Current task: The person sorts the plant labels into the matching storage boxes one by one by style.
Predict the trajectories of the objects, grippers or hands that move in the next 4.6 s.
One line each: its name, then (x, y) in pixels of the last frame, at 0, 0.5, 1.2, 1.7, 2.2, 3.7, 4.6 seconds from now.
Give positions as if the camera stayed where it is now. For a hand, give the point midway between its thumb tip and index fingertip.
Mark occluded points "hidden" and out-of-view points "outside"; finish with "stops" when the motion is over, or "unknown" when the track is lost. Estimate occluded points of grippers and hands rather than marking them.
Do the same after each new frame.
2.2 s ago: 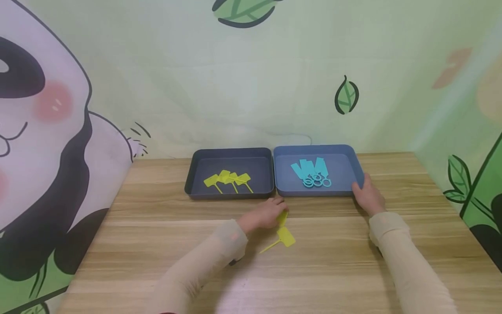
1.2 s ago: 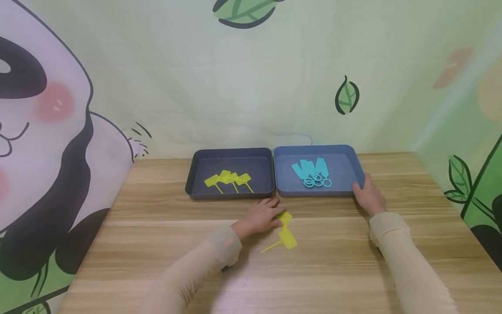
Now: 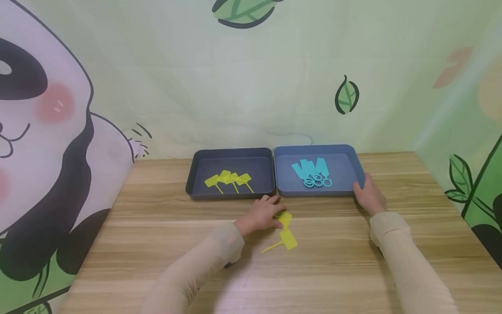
yellow T-shaped plant label: (285, 219) (285, 218) (284, 218) (284, 219) (285, 219) (284, 219) (271, 202)
left hand: (280, 212) (277, 213) (277, 213) (277, 212) (278, 212) (278, 214) (266, 191)

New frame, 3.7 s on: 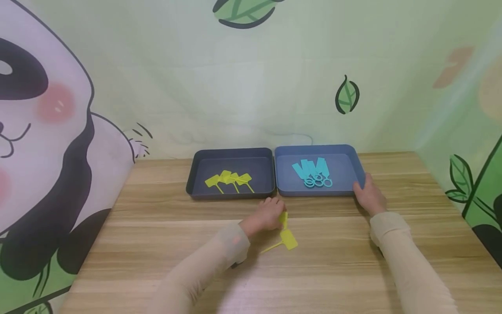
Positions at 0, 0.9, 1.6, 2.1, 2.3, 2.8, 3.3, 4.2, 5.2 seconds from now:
yellow T-shaped plant label: (285, 219) (272, 202) (256, 173) (247, 171) (247, 172) (249, 180) stops
left hand: (279, 214) (266, 191) (246, 168) (238, 170) (238, 172) (239, 179) (239, 170) (261, 194) (284, 218)

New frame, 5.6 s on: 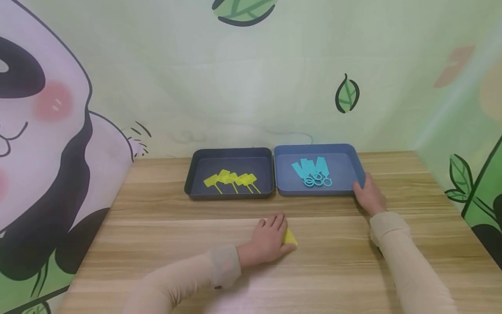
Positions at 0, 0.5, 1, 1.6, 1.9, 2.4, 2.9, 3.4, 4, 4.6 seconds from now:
yellow T-shaped plant label: (289, 238) (288, 236) (286, 235) (283, 233) (283, 233) (284, 233) (284, 233) (281, 231) (269, 192) (249, 167)
left hand: (285, 225) (283, 228) (280, 226) (278, 229) (278, 227) (277, 227) (277, 224) (274, 217) (260, 184) (241, 165)

